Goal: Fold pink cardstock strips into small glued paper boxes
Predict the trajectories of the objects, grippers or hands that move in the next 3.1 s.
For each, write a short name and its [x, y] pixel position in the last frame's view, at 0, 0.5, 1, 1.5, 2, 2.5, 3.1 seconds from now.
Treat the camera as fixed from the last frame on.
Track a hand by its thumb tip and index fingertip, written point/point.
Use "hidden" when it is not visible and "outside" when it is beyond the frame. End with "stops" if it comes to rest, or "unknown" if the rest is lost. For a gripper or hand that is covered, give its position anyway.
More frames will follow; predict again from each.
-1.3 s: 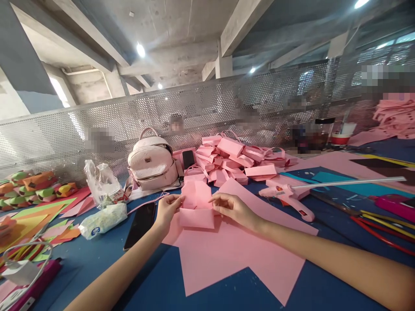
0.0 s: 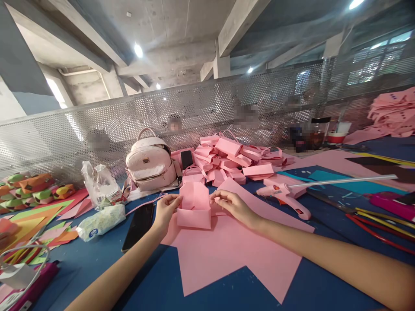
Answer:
pink cardstock box: [194, 208] [197, 212] [200, 212] stops
left hand: [184, 196]/[183, 199] [188, 198]/[186, 201] [189, 198]/[188, 201] stops
right hand: [215, 198]/[212, 201] [211, 204]/[218, 210] [214, 200]/[216, 196] [213, 203]/[213, 202] [218, 198]/[210, 198] [214, 198]/[212, 197] [214, 199]/[215, 199]

